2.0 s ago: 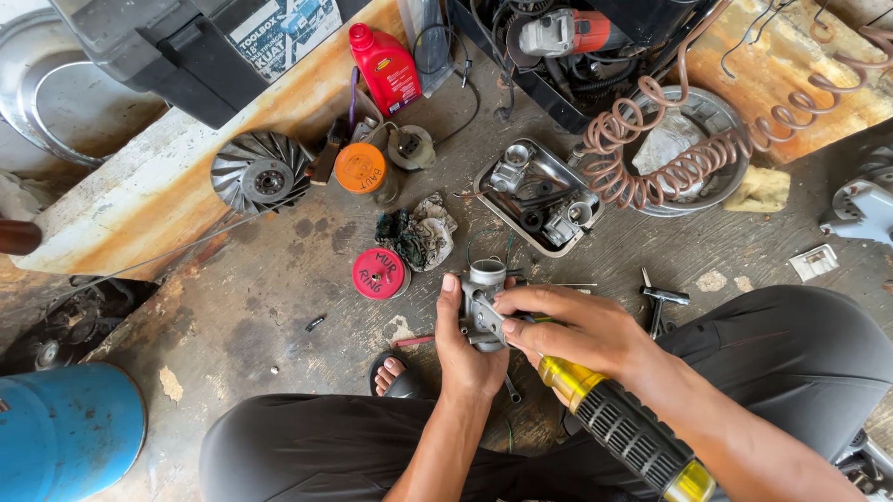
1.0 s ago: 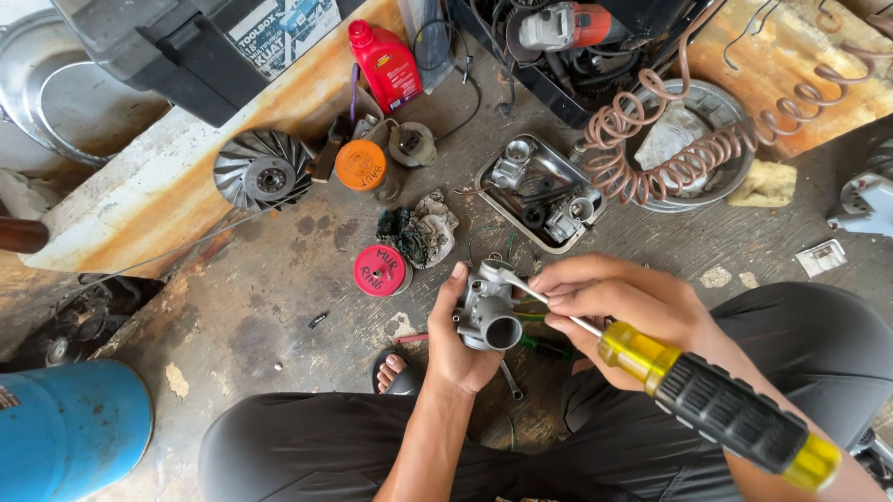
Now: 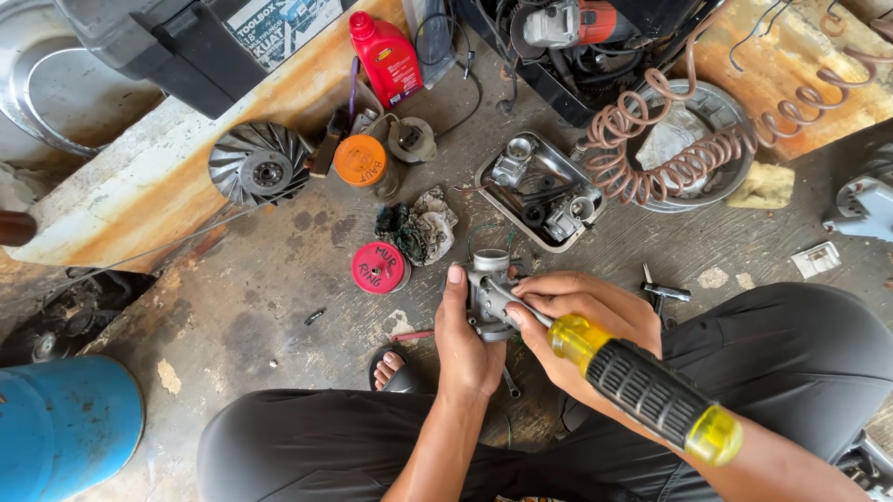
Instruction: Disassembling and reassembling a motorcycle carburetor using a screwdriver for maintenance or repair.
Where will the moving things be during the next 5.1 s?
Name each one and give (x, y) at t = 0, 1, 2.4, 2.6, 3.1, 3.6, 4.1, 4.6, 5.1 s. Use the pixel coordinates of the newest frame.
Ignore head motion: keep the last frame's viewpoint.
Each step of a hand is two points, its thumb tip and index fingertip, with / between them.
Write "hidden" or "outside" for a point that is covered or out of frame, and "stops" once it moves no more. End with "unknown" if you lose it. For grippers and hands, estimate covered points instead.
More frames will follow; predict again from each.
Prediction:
yellow and black screwdriver: (628, 376) (643, 351) (650, 359) (645, 345) (617, 335) (598, 301) (592, 330) (550, 389) (533, 370)
left hand: (452, 266)/(488, 265) (451, 266)/(484, 265) (455, 273)/(498, 268) (455, 273)/(501, 266) (456, 272)/(499, 270) (467, 270)/(503, 274) (444, 273)/(485, 262) (428, 277)/(468, 251) (428, 270)/(467, 255)
right hand: (511, 303)/(527, 309) (532, 311)/(549, 304) (534, 329)/(560, 310) (530, 321)/(560, 303) (517, 342)/(566, 276) (549, 318)/(558, 269) (544, 350)/(570, 281) (526, 409)/(553, 362) (548, 425)/(558, 428)

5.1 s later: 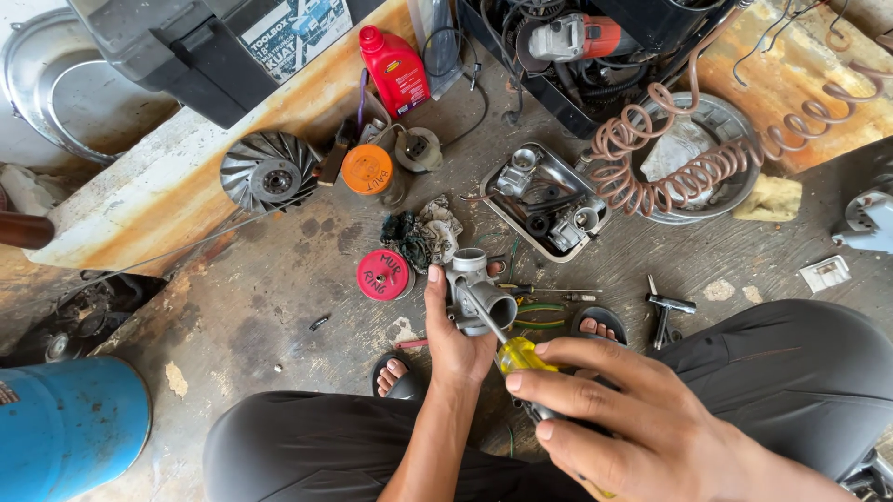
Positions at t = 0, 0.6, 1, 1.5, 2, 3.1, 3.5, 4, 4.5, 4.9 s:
silver carburetor with white float: (477, 291) (471, 294) (450, 291) (439, 250) (489, 228) (493, 217) (493, 200) (482, 149) (483, 102) (484, 116)
yellow and black screwdriver: (530, 370) (671, 372) (770, 261) (544, 244) hidden (586, 266) stops
left hand: (429, 273)/(468, 260) (427, 274)/(464, 261) (404, 276)/(433, 258) (389, 246)/(412, 229) (452, 217)/(478, 229) (466, 208)/(494, 207) (465, 192)/(495, 191) (454, 141)/(488, 142) (470, 99)/(472, 88) (475, 103)/(477, 95)
right hand: (545, 426)/(554, 428) (641, 404)/(721, 373) (778, 295)/(873, 217) (536, 247)/(546, 210) (551, 279)/(561, 268) (594, 207)/(580, 175) (567, 187)/(557, 168) (609, 84)/(616, 41) outside outside

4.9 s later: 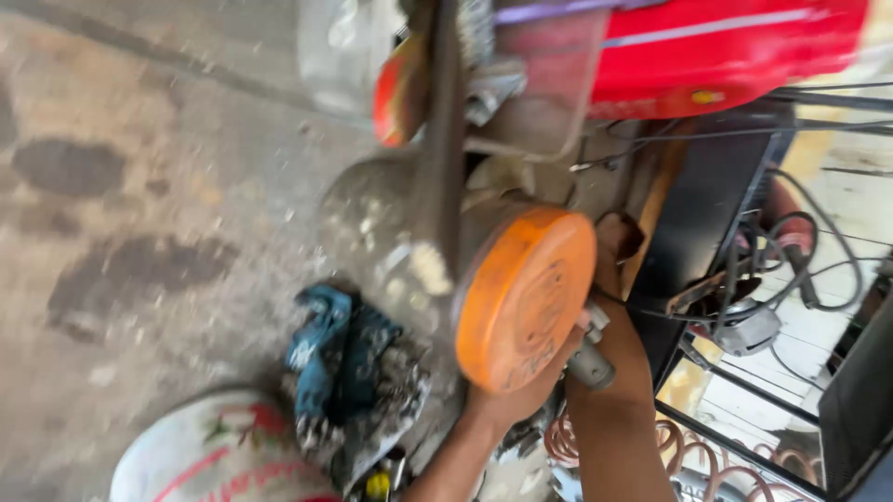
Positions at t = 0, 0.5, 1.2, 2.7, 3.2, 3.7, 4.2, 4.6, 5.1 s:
silver carburetor with white float: (587, 349) (647, 407) outside hidden hidden hidden hidden hidden hidden
dirty patterned rag: (356, 379) (356, 379) (356, 379) (356, 379) (356, 379) (356, 379) (356, 379) (356, 379) (306, 460)
left hand: (600, 322)/(596, 301) (655, 383)/(613, 332) outside unknown
right hand: (728, 182)/(729, 195) (663, 254)/(657, 273) (664, 364)/(668, 357) unknown

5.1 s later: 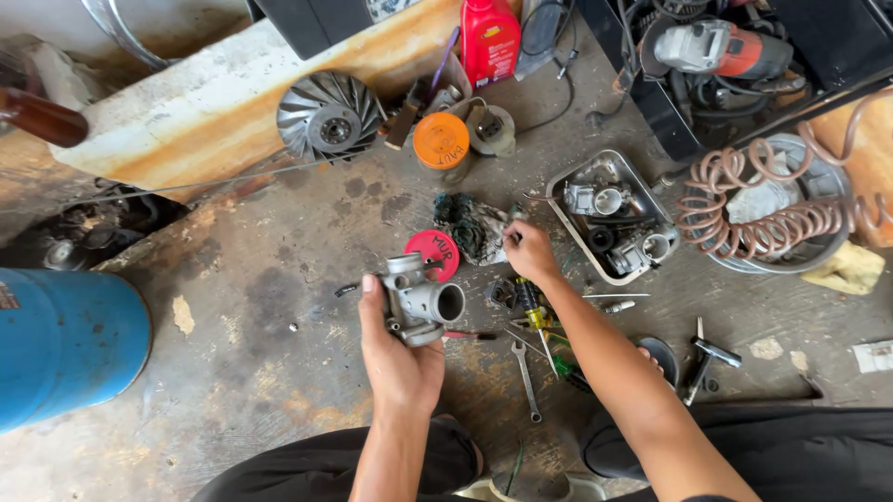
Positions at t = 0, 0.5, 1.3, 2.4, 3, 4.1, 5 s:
silver carburetor with white float: (420, 300) (428, 310) (430, 314) (355, 312) (359, 317) (437, 308) (628, 347)
dirty patterned rag: (474, 227) (473, 231) (474, 226) (466, 214) (466, 214) (523, 202) (836, 412)
small metal screw: hidden hidden hidden (447, 237) (445, 237) hidden (484, 278)
left hand: (366, 284)/(401, 266) (368, 277)/(424, 265) (366, 288)/(434, 271) (285, 299)/(328, 283) (290, 305)/(334, 285) (371, 272)/(427, 262) (601, 285)/(658, 288)
right hand: (507, 242)/(502, 238) (498, 251)/(502, 245) (500, 244)/(495, 237) (450, 246)/(443, 237) (451, 246)/(442, 235) (561, 152)/(548, 156) (784, 407)/(855, 380)

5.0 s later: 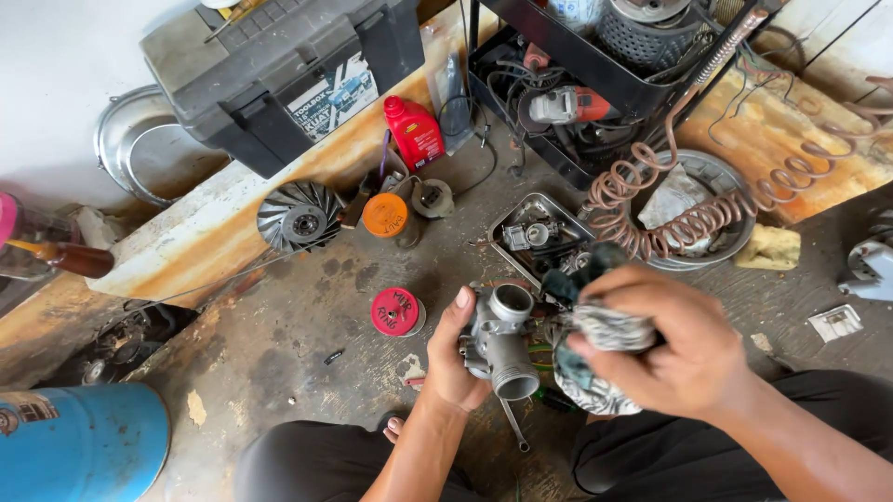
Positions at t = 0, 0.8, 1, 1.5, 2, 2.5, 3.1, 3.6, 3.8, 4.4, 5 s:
silver carburetor with white float: (500, 339) (496, 333) (501, 342) (496, 371) (489, 365) (477, 324) (405, 306) (353, 312) (332, 320) (343, 317) (376, 303)
dirty patterned rag: (597, 342) (563, 344) (561, 356) (546, 350) (543, 354) (533, 360) (521, 400) (435, 417) (436, 359) hidden hidden
left hand: (463, 292)/(518, 288) (465, 288)/(512, 297) (473, 295)/(527, 301) (463, 332)/(524, 313) (424, 307)/(507, 284) (479, 341)/(428, 262) (430, 332)/(376, 281) (362, 332)/(323, 296) (331, 339)/(304, 308) (356, 334)/(313, 301) (384, 316)/(344, 286)
right hand: (578, 350)/(603, 316) (560, 327)/(577, 295) (551, 336)/(565, 310) (545, 395)/(567, 380) (538, 394)/(557, 377) (538, 348)/(543, 326) (514, 367)/(511, 353) (424, 390)/(431, 376) (430, 318)/(430, 325) (465, 265)/(462, 251) (553, 339)/(552, 337)

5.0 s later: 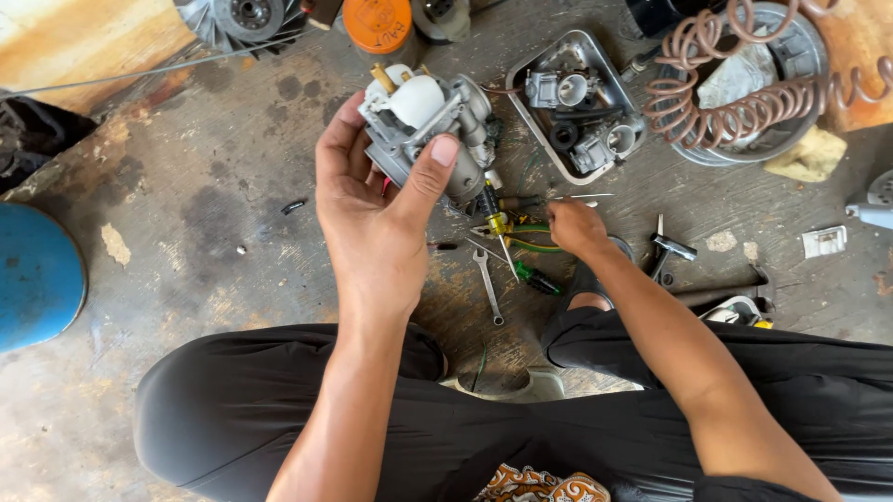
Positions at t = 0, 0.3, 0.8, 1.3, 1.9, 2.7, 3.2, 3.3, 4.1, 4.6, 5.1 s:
silver carburetor with white float: (427, 132) (436, 132) (420, 150) (408, 155) (428, 154) (456, 164) (467, 159) (469, 155) (477, 163) (501, 168) (503, 166)
grey carburetor body: (558, 89) (558, 89) (558, 89) (558, 89) (558, 89) (558, 89) (565, 54) (574, 35) (554, 86) (552, 94) (552, 94)
grey carburetor body: (606, 146) (606, 146) (606, 146) (606, 146) (606, 146) (606, 146) (606, 146) (606, 146) (606, 146) (600, 146) (631, 128)
left hand: (446, 154)/(373, 99) (449, 153)/(384, 100) (441, 165)/(376, 120) (433, 170)/(369, 130) (449, 174)/(389, 128) (472, 185)/(414, 136) (479, 177)/(425, 137) (479, 174)/(428, 134) (488, 184)/(437, 139) (514, 192)/(466, 141) (514, 190)/(467, 142)
right hand: (555, 221)/(553, 219) (543, 221)/(545, 217) (502, 192)/(502, 191) (504, 182)/(498, 180) (491, 226)/(511, 220) (578, 119)/(582, 97) (578, 84)/(577, 32) (586, 70)/outside (571, 104)/(577, 38) (598, 171)/(604, 132) (630, 147)/(623, 113)

